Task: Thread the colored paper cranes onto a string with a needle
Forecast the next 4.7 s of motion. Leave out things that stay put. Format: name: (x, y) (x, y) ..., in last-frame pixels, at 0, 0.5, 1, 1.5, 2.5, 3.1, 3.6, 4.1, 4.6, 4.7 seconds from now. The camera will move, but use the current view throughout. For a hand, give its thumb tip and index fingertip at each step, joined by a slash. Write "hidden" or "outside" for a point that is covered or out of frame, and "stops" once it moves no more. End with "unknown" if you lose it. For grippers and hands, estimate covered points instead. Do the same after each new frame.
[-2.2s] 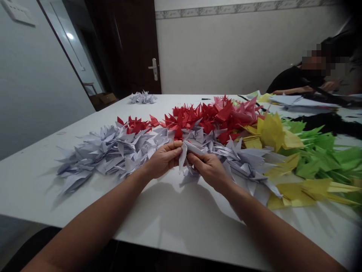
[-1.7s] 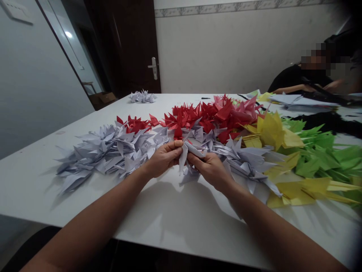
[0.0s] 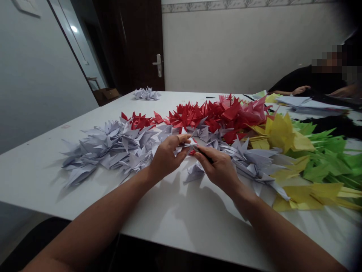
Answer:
black-handled needle tool: (205, 156) (205, 159) (210, 154) (205, 146) hidden hidden (203, 157) (209, 152) (202, 158) (203, 158)
white paper crane: (187, 141) (134, 128) hidden hidden hidden hidden hidden hidden hidden hidden
white paper crane: (195, 172) (195, 172) (193, 159) (189, 146) (189, 152) (189, 151) (188, 149) (191, 152) (187, 155) (188, 155)
left hand: (186, 147)/(190, 135) (148, 131)/(154, 122) (194, 153)/(195, 140) (190, 146)/(187, 142) (189, 148)/(188, 150) (190, 148)/(187, 149) (186, 138)/(182, 152) (189, 151)/(188, 132) (190, 155)/(195, 130) (190, 155)/(193, 129)
right hand: (197, 153)/(192, 151) (190, 165)/(192, 157) (197, 154)/(201, 159) (206, 146)/(201, 153) (193, 163)/(191, 159) (192, 162)/(191, 158) (195, 156)/(192, 152) (200, 151)/(197, 148) (196, 156)/(191, 148) (196, 155)/(191, 149)

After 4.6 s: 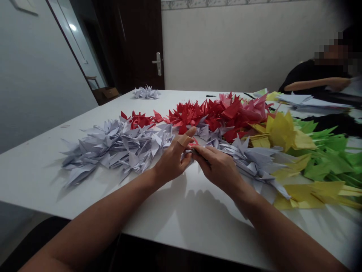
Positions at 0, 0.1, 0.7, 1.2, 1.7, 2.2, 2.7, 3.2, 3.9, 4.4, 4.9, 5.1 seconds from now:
black-handled needle tool: (203, 157) (203, 157) (235, 136) (244, 135) (222, 147) (218, 141) (205, 165) (210, 171) (211, 172) (200, 151) stops
white paper crane: hidden hidden hidden (233, 145) (204, 151) (196, 144) (193, 135) (200, 138) (198, 138) (185, 135) (188, 138) (188, 138)
left hand: (190, 154)/(195, 129) (190, 153)/(193, 127) (166, 130)/(161, 104) (155, 123)/(159, 113) (187, 141)/(195, 136) (195, 152)/(195, 143) (188, 148)/(190, 132) (190, 150)/(201, 137) (190, 149)/(197, 138) (182, 135)/(182, 137) (185, 141)/(187, 138) (185, 141)/(187, 138)
right hand: (196, 155)/(191, 147) (196, 154)/(191, 148) (222, 135)/(225, 126) (234, 134)/(234, 130) (208, 144)/(208, 143) (210, 141)/(207, 140) (196, 150)/(196, 153) (198, 146)/(198, 152) (197, 148)/(200, 153) (195, 148)/(197, 151) stops

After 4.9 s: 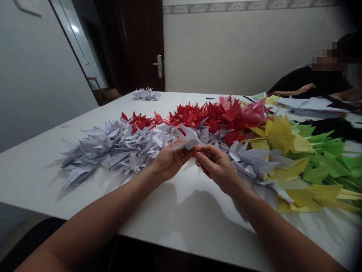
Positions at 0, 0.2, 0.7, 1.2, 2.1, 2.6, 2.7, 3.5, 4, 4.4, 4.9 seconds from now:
black-handled needle tool: (199, 152) (199, 152) (200, 151) (214, 146) (211, 156) (205, 155) (195, 158) (206, 175) (208, 176) (211, 161) (196, 154)
white paper crane: (189, 140) (189, 140) (188, 139) (148, 115) (141, 130) stops
red paper crane: (193, 151) (193, 151) (193, 151) (193, 151) (194, 142) (185, 137) (185, 138) (196, 149) (197, 151) (180, 133) (188, 138)
left hand: (185, 143)/(188, 140) (186, 143)/(188, 140) (185, 142)/(186, 140) (141, 120)/(145, 110) (188, 146)/(184, 129) (186, 142)/(180, 132) (186, 141)/(181, 133) (190, 154)/(190, 139) (191, 155)/(193, 142) (181, 135)/(177, 136) (186, 143)/(184, 141)
right hand: (196, 152)/(196, 153) (196, 152)/(197, 154) (197, 151)/(198, 152) (206, 145)/(209, 143) (201, 152)/(196, 141) (206, 153)/(194, 153) (197, 160)/(188, 157) (198, 147)/(197, 161) (197, 147)/(198, 164) (207, 143)/(199, 150) (194, 152)/(194, 166)

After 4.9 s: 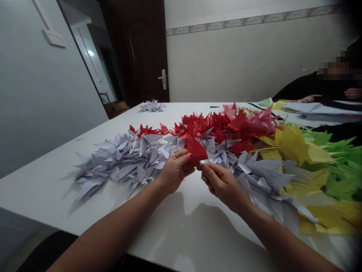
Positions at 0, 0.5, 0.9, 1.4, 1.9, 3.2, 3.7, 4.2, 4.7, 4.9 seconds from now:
black-handled needle tool: (204, 166) (203, 167) (199, 170) (217, 164) (218, 163) (216, 192) (219, 194) (221, 194) (220, 190) (206, 173)
red paper crane: (195, 150) (196, 151) (153, 125) (130, 137) stops
white paper crane: hidden hidden hidden (216, 158) (205, 155) (202, 165) (202, 166) (204, 168) (189, 150) (190, 152)
left hand: (194, 155)/(191, 154) (194, 156)/(190, 155) (148, 125)/(143, 125) (137, 130)/(135, 121) (198, 166)/(205, 157) (200, 166)/(198, 151) (201, 167)/(200, 150) (203, 169)/(204, 154) (187, 154)/(195, 153) (189, 157)/(197, 154)
right hand: (202, 165)/(202, 179) (201, 167)/(200, 179) (197, 170)/(196, 180) (212, 165)/(209, 157) (216, 163)/(214, 162) (199, 170)/(202, 180) (199, 170)/(205, 180) (200, 173)/(207, 180) (201, 171)/(207, 181) (199, 172)/(204, 182)

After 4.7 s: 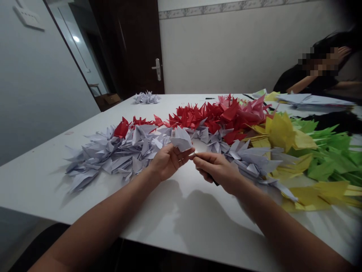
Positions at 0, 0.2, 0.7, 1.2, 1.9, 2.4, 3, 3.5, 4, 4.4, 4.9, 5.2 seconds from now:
black-handled needle tool: (210, 176) (197, 161) (196, 160) (201, 156) (200, 159) (215, 170) (213, 153) (208, 152) (207, 172) (211, 173) (214, 171) (210, 171)
white paper crane: (182, 140) (183, 141) (182, 141) (175, 145) hidden hidden hidden hidden hidden hidden hidden hidden
red paper crane: hidden hidden hidden (183, 137) (184, 136) (196, 140) (199, 146) (186, 139) (193, 142) (199, 145) (179, 132) (189, 138)
left hand: (179, 144)/(187, 142) (181, 147)/(189, 143) (181, 146)/(188, 142) (170, 145)/(179, 141) (184, 141)/(186, 144) (187, 139)/(188, 140) (194, 150)/(196, 149) (190, 146)/(188, 137) (189, 150)/(197, 141) (190, 152)/(202, 143) (181, 134)/(182, 134) (188, 141)/(191, 139)
right hand: (192, 159)/(198, 168) (190, 160)/(195, 170) (191, 162)/(197, 171) (194, 158)/(200, 167) (193, 162)/(201, 169) (203, 146)/(201, 150) (203, 151)/(201, 149) (205, 145)/(200, 152) (194, 150)/(198, 159) (198, 149)/(202, 159) (200, 148)/(200, 154) (196, 151)/(194, 156)

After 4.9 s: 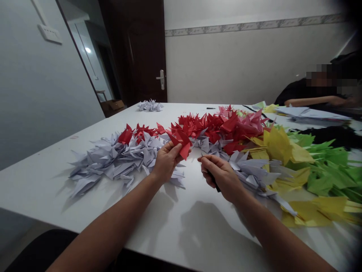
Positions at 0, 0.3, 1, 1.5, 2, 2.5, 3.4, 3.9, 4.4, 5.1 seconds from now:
black-handled needle tool: (214, 181) (210, 181) (197, 164) (195, 169) (195, 172) (194, 172) (194, 169) (214, 175) (212, 179) (207, 166)
red paper crane: (181, 141) (190, 147) (171, 139) (179, 145) (185, 149) (158, 127) hidden hidden hidden hidden
red paper crane: hidden hidden hidden hidden hidden hidden (181, 127) (199, 159) (199, 160) (196, 157)
left hand: (183, 144)/(183, 144) (190, 150)/(192, 149) (168, 141)/(170, 137) (174, 149)/(180, 144) (180, 152)/(186, 148) (158, 114)/(158, 105) (179, 122)/(183, 122) (193, 155)/(197, 153) (198, 160)/(201, 154) (194, 158)/(202, 153)
right hand: (200, 158)/(200, 163) (197, 160)/(195, 165) (193, 166)/(193, 171) (190, 171)/(192, 175) (188, 174)/(193, 181) (188, 175)/(192, 181) (191, 172)/(196, 177) (202, 157)/(202, 157) (203, 156)/(203, 160) (197, 161)/(192, 163)

